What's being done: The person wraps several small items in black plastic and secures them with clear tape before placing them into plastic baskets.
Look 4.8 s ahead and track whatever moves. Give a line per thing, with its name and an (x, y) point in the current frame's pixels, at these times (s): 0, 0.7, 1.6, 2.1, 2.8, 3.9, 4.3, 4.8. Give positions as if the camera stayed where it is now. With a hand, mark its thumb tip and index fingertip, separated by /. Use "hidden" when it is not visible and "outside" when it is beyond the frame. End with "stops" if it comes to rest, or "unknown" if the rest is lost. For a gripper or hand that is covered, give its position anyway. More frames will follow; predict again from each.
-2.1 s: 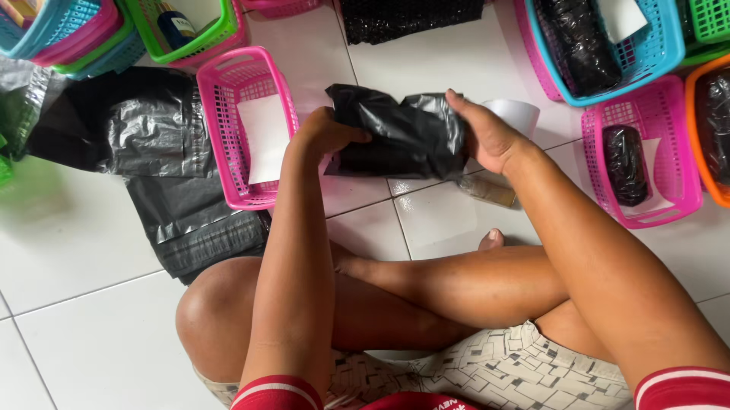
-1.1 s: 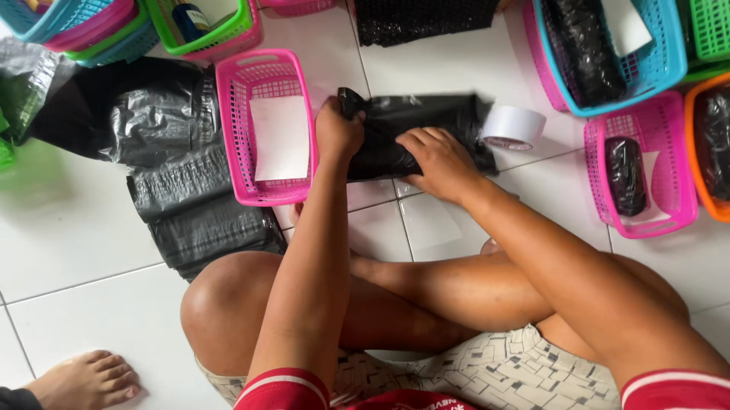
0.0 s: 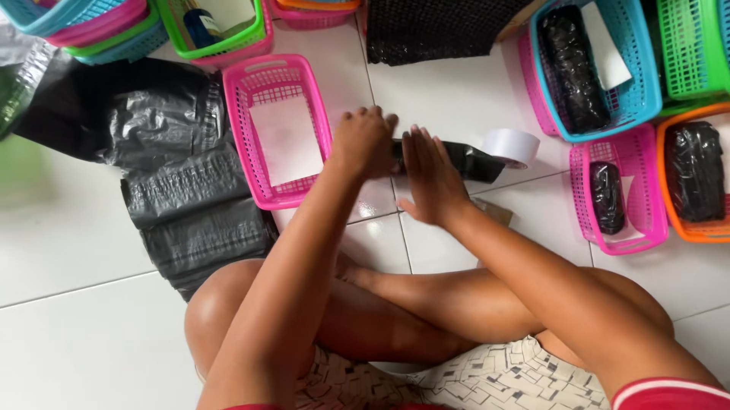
black plastic-wrapped package: (428, 161) (453, 175) (464, 203) (446, 178) (407, 166) (432, 178) (445, 175) (451, 177)
roll of clear tape: (510, 148) (510, 148) (510, 148) (510, 148) (510, 148) (518, 103) (501, 143) (485, 156)
left hand: (393, 162)/(391, 126) (417, 214)/(414, 162) (473, 226)/(493, 182) (475, 150)/(471, 96) (436, 111)/(410, 106) (466, 191)/(456, 119) (467, 200)/(489, 137) (455, 206)/(479, 158)
right hand: (398, 204)/(406, 135) (454, 193)/(446, 155) (526, 187)/(508, 129) (499, 142)/(499, 136) (405, 208)/(422, 151) (517, 131)/(545, 75) (505, 164)/(497, 127) (493, 128)/(495, 114)

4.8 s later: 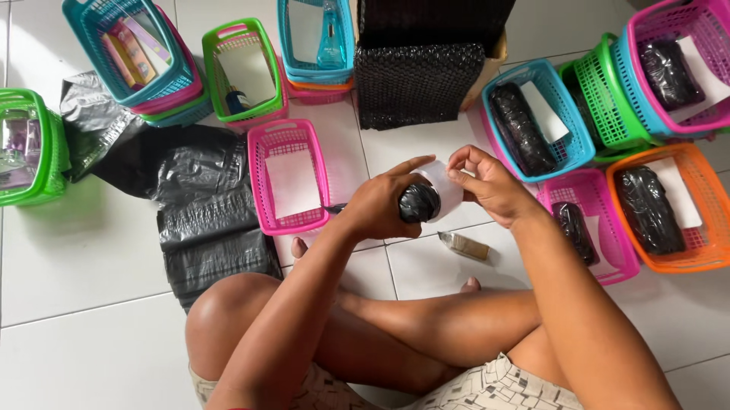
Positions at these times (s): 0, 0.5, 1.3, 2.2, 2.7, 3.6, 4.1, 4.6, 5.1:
black plastic-wrapped package: (408, 205) (406, 202) (400, 209) (373, 204) (350, 183) (421, 188) (423, 191) (418, 183) (347, 165)
roll of clear tape: (437, 190) (483, 229) (453, 235) (418, 225) (402, 226) (481, 211) (482, 218) (472, 205) (409, 229)
left hand: (413, 228)/(430, 190) (417, 223)/(432, 172) (420, 226)/(445, 202) (415, 173)/(387, 154) (352, 128)/(332, 121) (406, 213)/(427, 141) (436, 215)/(464, 172) (431, 192)/(438, 167) (314, 116)/(320, 96)
right hand: (447, 173)/(448, 164) (459, 189)/(460, 177) (451, 166)/(431, 187) (411, 185)/(419, 208) (395, 205)/(408, 228) (470, 183)/(478, 199) (464, 192)/(473, 212) (482, 173)/(470, 192) (410, 205)/(413, 225)

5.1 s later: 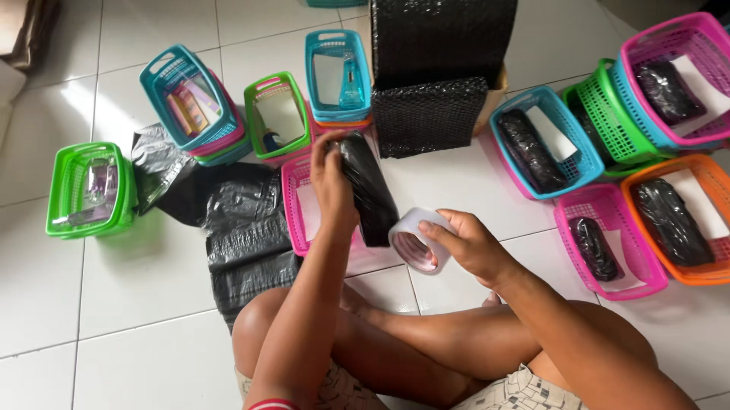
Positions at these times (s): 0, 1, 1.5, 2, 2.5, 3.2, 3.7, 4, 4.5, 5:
black plastic-wrapped package: (366, 188) (410, 191) (363, 191) (416, 210) (407, 217) (403, 227) (350, 209) (322, 198) (328, 206) (456, 199)
roll of clear tape: (421, 240) (464, 214) (531, 182) (509, 202) (506, 195) (464, 212) stops
pink plastic basket with paper slip: (319, 205) (319, 205) (319, 205) (319, 205) (319, 205) (319, 205) (319, 205) (319, 205) (326, 206) (449, 198)
left hand: (337, 149)/(342, 132) (435, 207)/(441, 181) (316, 152)/(325, 142) (438, 201)/(437, 180) (400, 165)/(399, 171) (393, 165)/(388, 179) (261, 132)/(251, 133) (254, 139)/(249, 140) (263, 141)/(260, 141) (342, 203)/(336, 204)
right hand: (422, 220)/(426, 238) (455, 212)/(474, 221) (558, 162)/(574, 178) (536, 174)/(530, 181) (517, 162)/(519, 178) (437, 205)/(450, 198) (332, 219)/(354, 185) (311, 221)/(326, 183) (357, 222)/(361, 223) (495, 217)/(492, 216)

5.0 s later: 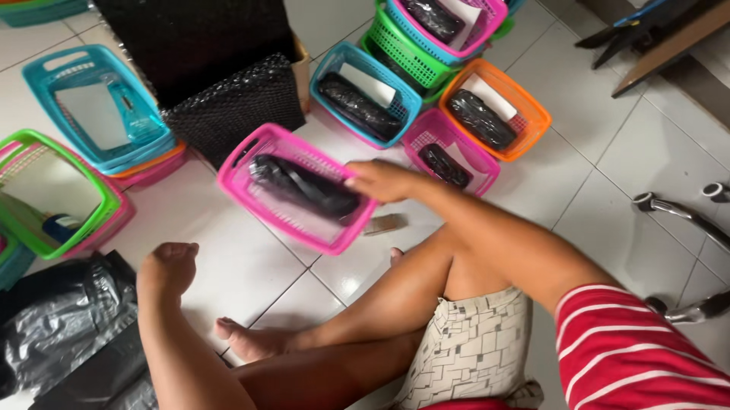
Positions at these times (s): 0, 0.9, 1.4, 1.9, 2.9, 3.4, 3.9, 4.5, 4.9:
black plastic-wrapped package: (306, 186) (462, 146) (456, 142) stops
roll of clear tape: (326, 193) (326, 193) (326, 193) (326, 193) (324, 192) (371, 182) stops
pink plastic basket with paper slip: (299, 188) (460, 151) (452, 149) stops
green plastic basket with paper slip: (51, 194) (51, 194) (31, 194) (36, 207) (196, 246) (148, 253) stops
small dark blue bottle with gold cap: (59, 227) (59, 227) (59, 227) (59, 227) (59, 227) (215, 217) (183, 236) (170, 232) (261, 195)
black bubble wrap sheet: (237, 114) (237, 114) (237, 114) (237, 114) (237, 114) (237, 114) (237, 114) (246, 139) (273, 157)
left hand: (193, 248)/(188, 252) (155, 271)/(150, 291) (93, 239)/(65, 219) (99, 232)/(71, 229) (276, 283)/(253, 272) (230, 211)/(201, 228) (182, 235)/(173, 243) (164, 231)/(154, 230) (264, 210)/(247, 186)
right hand: (348, 185)/(346, 184) (496, 152)/(503, 154) (387, 164)/(378, 151) (370, 214)/(365, 212) (345, 210)/(333, 196) (369, 198)/(384, 192) (291, 117)/(305, 99) (277, 140)/(298, 127) (322, 199)/(336, 190)

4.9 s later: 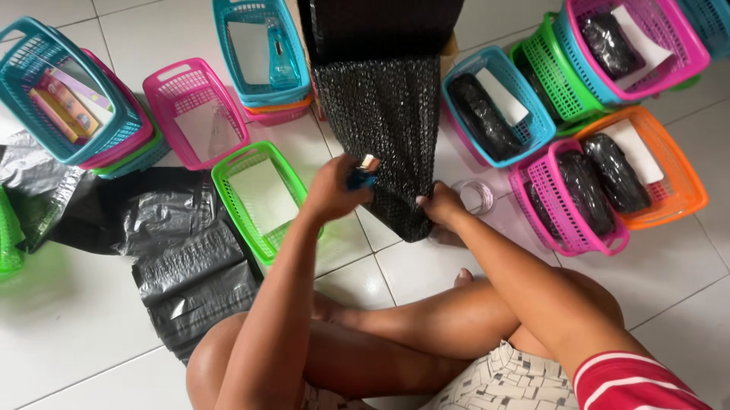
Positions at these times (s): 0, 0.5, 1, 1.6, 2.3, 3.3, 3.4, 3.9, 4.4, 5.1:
small dark blue bottle with gold cap: (364, 174) (392, 207) (394, 198) (390, 190) (398, 195) (393, 190) (390, 190) hidden hidden hidden
black bubble wrap sheet: (386, 142) (380, 139) (381, 143) (381, 140) (380, 129) (378, 132) (379, 126) (380, 124) (379, 124) (375, 131)
left hand: (369, 191)/(360, 163) (387, 218)/(390, 192) (389, 239)/(391, 218) (388, 230)/(391, 223) (375, 188)/(379, 186) (381, 204)/(382, 201) (375, 196)/(376, 190) (380, 173)/(372, 170) (369, 199)/(374, 171) (380, 219)/(382, 193)
right hand: (413, 197)/(429, 193) (421, 182)/(436, 149) (397, 207)/(386, 184) (394, 200)/(385, 175) (411, 208)/(400, 182) (395, 196)/(386, 175) (393, 188)/(389, 180) (407, 177)/(411, 167) (389, 195)/(381, 173) (388, 198)/(385, 192)

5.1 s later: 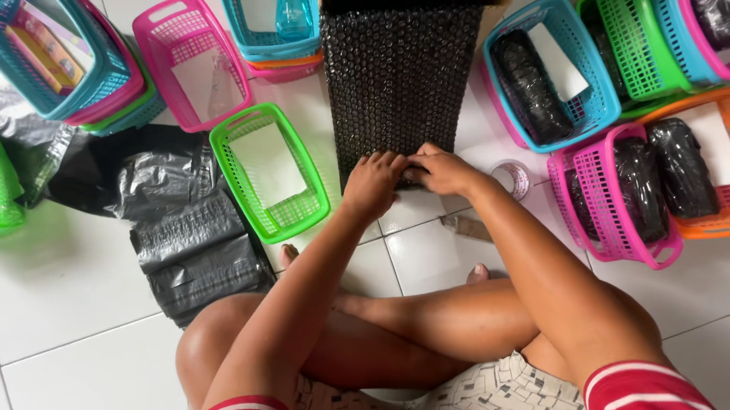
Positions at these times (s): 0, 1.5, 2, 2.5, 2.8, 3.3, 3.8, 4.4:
left hand: (395, 198)/(400, 170) (391, 157)/(389, 147) (393, 212)/(389, 193) (392, 188)/(391, 157) (402, 208)/(396, 183) (392, 180)/(387, 146) (368, 155)/(353, 153) (403, 198)/(392, 186)
right hand: (406, 174)/(404, 167) (418, 176)/(402, 146) (422, 217)/(407, 186) (407, 180)/(400, 150) (423, 207)/(416, 177) (407, 187)/(402, 147) (454, 162)/(453, 149) (417, 211)/(410, 179)

